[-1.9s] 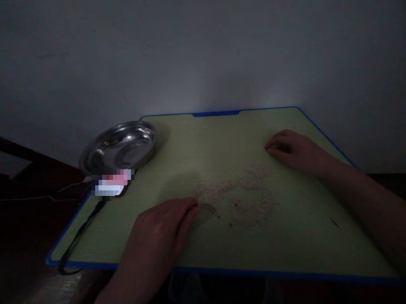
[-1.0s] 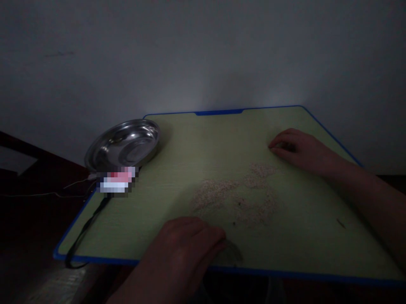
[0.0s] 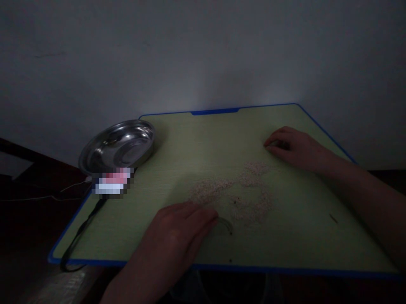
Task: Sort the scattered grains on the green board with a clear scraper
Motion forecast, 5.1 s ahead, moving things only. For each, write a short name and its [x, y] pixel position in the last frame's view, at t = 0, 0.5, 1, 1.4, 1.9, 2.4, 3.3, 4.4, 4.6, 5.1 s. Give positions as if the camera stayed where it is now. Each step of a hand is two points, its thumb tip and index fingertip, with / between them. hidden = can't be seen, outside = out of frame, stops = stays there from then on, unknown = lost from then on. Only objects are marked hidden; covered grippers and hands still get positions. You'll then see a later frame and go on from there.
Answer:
clear plastic scraper: [221, 226] [222, 242] [215, 229] [219, 233] [230, 249] [236, 256] [228, 195] [233, 200] [228, 212] [224, 202]
left hand: [212, 221]/[218, 221] [210, 240]/[217, 238] [205, 226]/[210, 224] [209, 232]/[216, 230] [217, 243]/[224, 242] [228, 251]/[232, 250] [220, 196]/[221, 193] [223, 199]/[228, 197] [218, 210]/[224, 209] [213, 202]/[217, 199]

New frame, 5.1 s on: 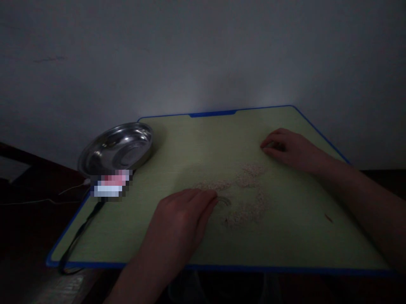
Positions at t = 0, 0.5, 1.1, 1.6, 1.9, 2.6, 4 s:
clear plastic scraper: [221, 203] [218, 220] [212, 231] [215, 222] [217, 233] [213, 231] [223, 257]
left hand: [211, 203]/[214, 199] [207, 219]/[213, 218] [197, 234]/[204, 227] [202, 224]/[207, 217] [205, 233]/[211, 230] [201, 234]/[208, 228] [212, 252]/[218, 254]

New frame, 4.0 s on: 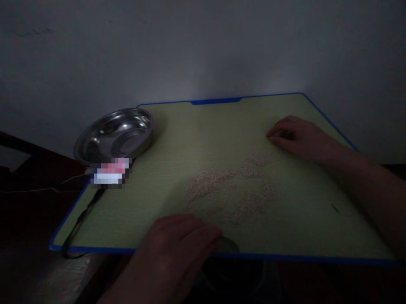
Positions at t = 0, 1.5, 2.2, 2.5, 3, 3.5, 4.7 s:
clear plastic scraper: [227, 245] [213, 214] [215, 218] [227, 229] [218, 214] [218, 220] [204, 227]
left hand: [216, 240]/[221, 242] [202, 219]/[209, 213] [204, 226]/[212, 220] [217, 232]/[222, 231] [205, 216]/[212, 212] [204, 225]/[213, 221] [181, 233]/[188, 226]

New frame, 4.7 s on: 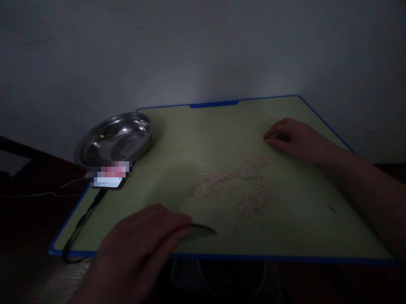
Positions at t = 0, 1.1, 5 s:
clear plastic scraper: [202, 230] [203, 173] [281, 144]
pile of pale grains: [233, 185] [239, 189] [230, 197]
left hand: [179, 235]/[186, 229] [196, 168]/[195, 160] [185, 121]/[188, 122]
right hand: [268, 141]/[265, 141] [266, 143]/[262, 143] [292, 148]/[293, 150]

